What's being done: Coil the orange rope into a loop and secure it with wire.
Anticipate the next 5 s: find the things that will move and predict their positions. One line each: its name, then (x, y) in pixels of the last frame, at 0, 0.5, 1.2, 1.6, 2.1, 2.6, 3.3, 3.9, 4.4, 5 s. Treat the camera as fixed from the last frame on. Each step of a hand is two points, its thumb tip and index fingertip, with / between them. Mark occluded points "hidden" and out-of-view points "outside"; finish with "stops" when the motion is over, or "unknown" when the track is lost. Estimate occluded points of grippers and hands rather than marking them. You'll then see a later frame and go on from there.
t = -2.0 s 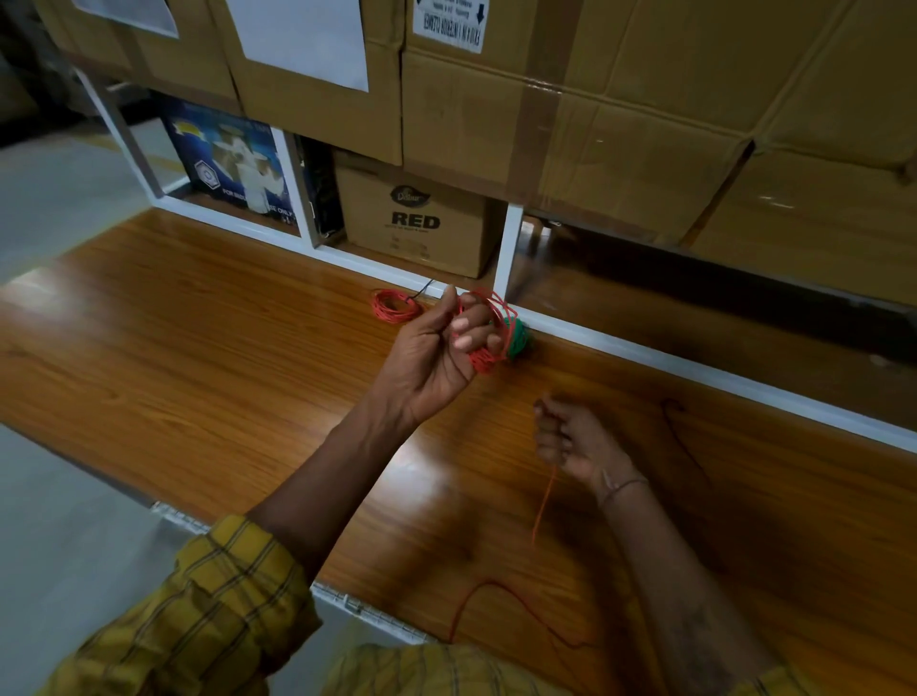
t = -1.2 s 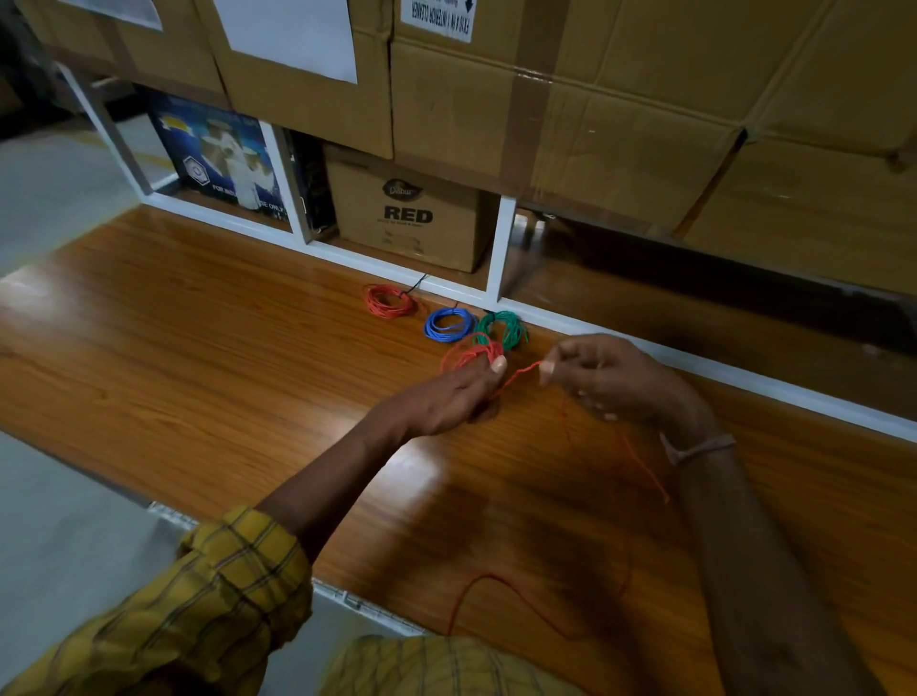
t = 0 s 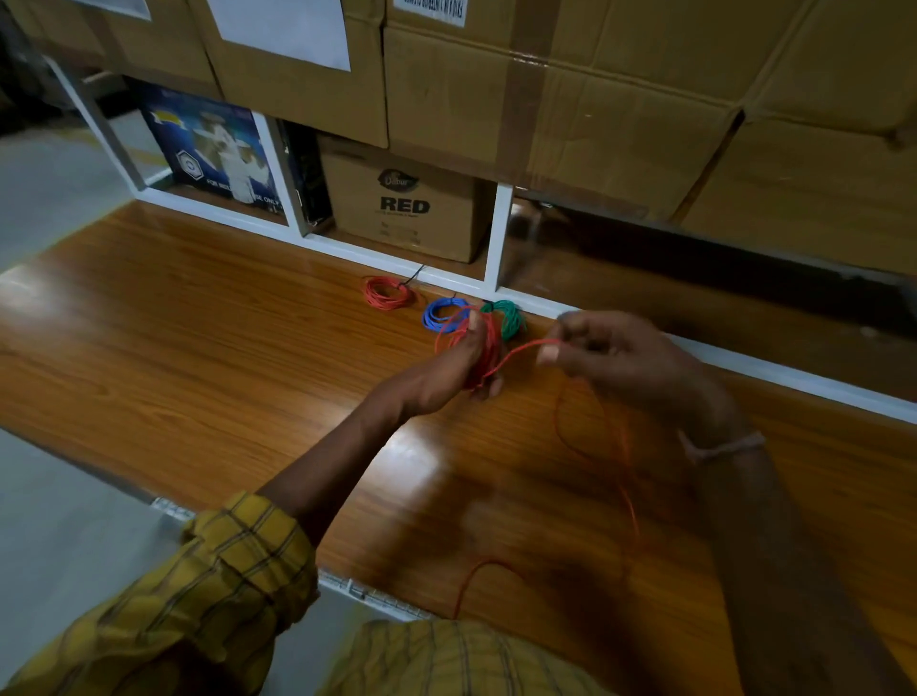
orange rope: (480, 344) (499, 337) (488, 357) (510, 373) (478, 346) (513, 411) (482, 370) (493, 350) (470, 344) (503, 363)
left hand: (487, 308)/(499, 396) (434, 269)/(524, 345) (492, 325)/(493, 407) (449, 302)/(540, 389) (474, 305)/(508, 373) (473, 331)/(540, 433) (496, 348)/(484, 428) (425, 291)/(522, 370) (476, 311)/(492, 397) (426, 293)/(530, 377)
right hand: (546, 346)/(544, 356) (531, 367)/(520, 378) (595, 320)/(586, 337) (547, 363)/(537, 376) (517, 454)/(532, 464) (567, 352)/(558, 367) (550, 409)/(549, 422) (504, 398)/(492, 409) (526, 412)/(520, 428) (526, 382)/(515, 391)

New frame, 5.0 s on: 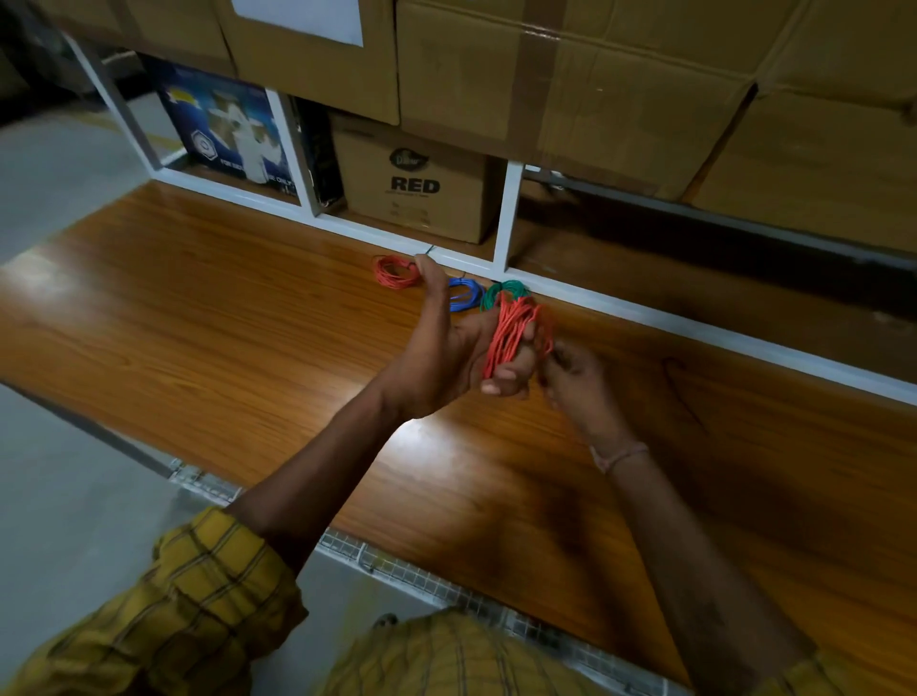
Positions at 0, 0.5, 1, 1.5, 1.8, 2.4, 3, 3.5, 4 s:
orange rope: (510, 333) (468, 316) (497, 377) (486, 307) (508, 327) (527, 350) (553, 379) (586, 393) (616, 411)
left hand: (437, 260)/(536, 344) (463, 276)/(499, 359) (470, 323)/(516, 399) (437, 258)/(527, 330) (510, 282)/(538, 343) (518, 283)/(533, 373) (552, 325)/(559, 362) (582, 333)/(579, 358) (615, 364)/(614, 376)
right hand: (532, 355)/(522, 363) (499, 407)/(508, 425) (556, 320)/(562, 329) (496, 409)/(499, 427) (515, 376)/(527, 378) (576, 334)/(587, 329) (580, 384)/(592, 354) (610, 395)/(618, 338) (641, 414)/(634, 372)

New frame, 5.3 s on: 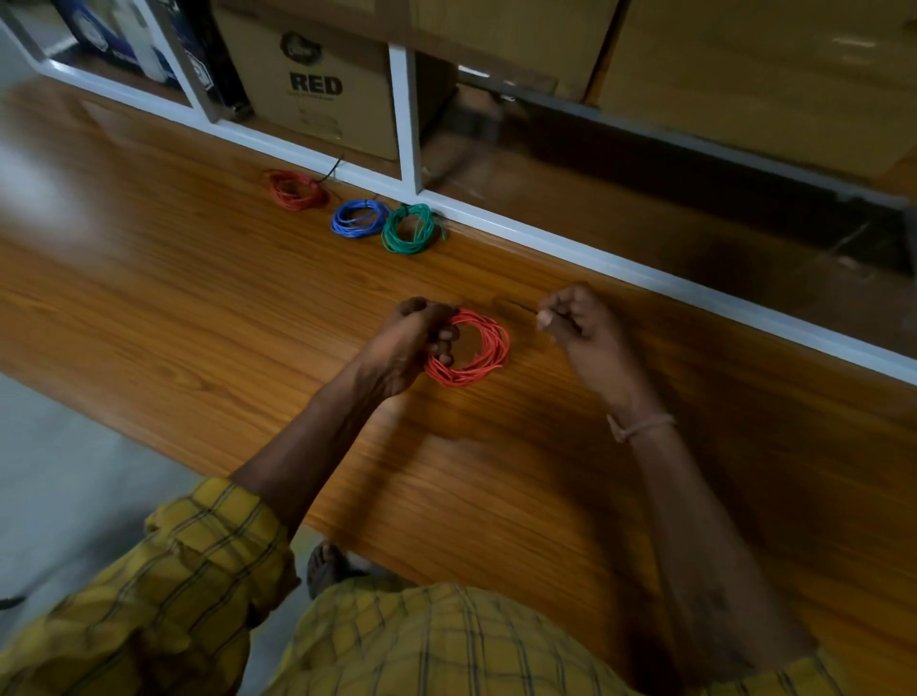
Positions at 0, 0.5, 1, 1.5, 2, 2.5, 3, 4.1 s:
orange rope: (470, 349) (469, 350) (468, 350) (463, 354) (461, 345) (446, 349) (391, 308) (354, 280)
black wire tie: (545, 316) (521, 330) (500, 329) (470, 304) (484, 317) (493, 265) (426, 228) (397, 220)
left hand: (452, 310)/(453, 316) (456, 305)/(454, 309) (453, 307)/(452, 310) (457, 312)/(468, 322) (453, 293)/(456, 312) (444, 287)/(448, 302) (370, 223)/(386, 236) (361, 189)/(368, 171)
right hand: (542, 318)/(539, 312) (503, 340)/(503, 339) (501, 337)/(502, 333) (497, 330)/(497, 327) (497, 329)/(504, 325) (469, 283)/(465, 285) (417, 216)/(397, 224) (382, 190)/(367, 220)

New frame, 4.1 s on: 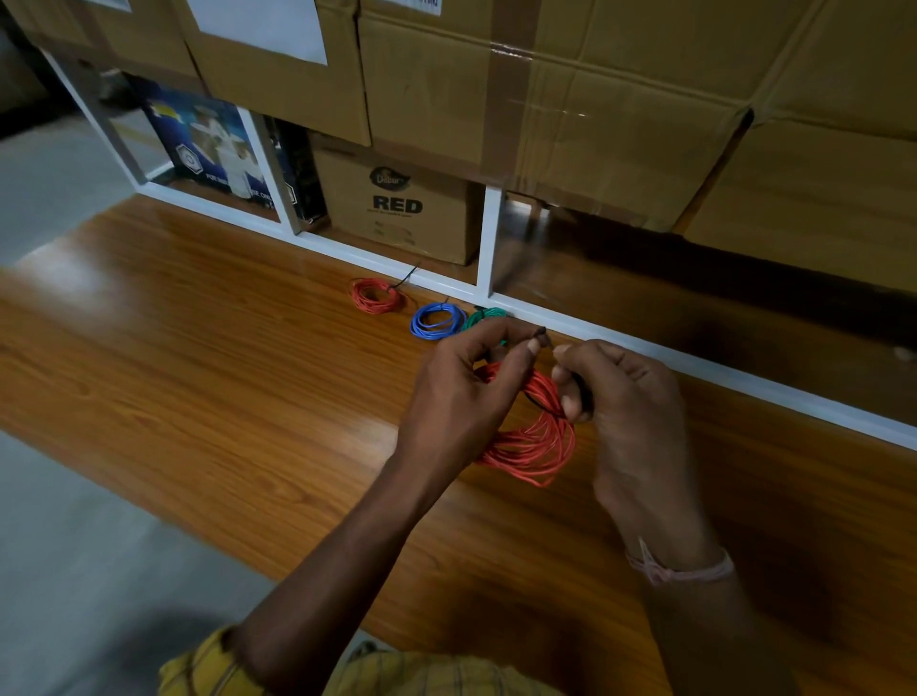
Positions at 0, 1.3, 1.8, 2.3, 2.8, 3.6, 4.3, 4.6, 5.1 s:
orange rope: (530, 428) (537, 434) (532, 430) (533, 434) (529, 430) (513, 453) (515, 462) (509, 464) (512, 457)
black wire tie: (565, 370) (584, 389) (578, 391) (577, 382) (563, 382) (557, 405) (552, 362) (547, 358) (540, 350)
left hand: (532, 344)/(547, 332) (537, 348)/(546, 345) (536, 353)/(545, 339) (538, 358)/(545, 343) (536, 360)/(544, 347) (535, 387)/(544, 376) (545, 382)/(537, 407) (528, 389)/(524, 396) (524, 389)/(511, 397)
right hand: (561, 350)/(552, 379) (567, 355)/(556, 376) (565, 350)/(552, 369) (565, 350)/(553, 370) (558, 365)/(558, 372) (555, 350)/(552, 353) (571, 325)/(562, 330) (583, 305)/(579, 309) (549, 322)/(547, 323)

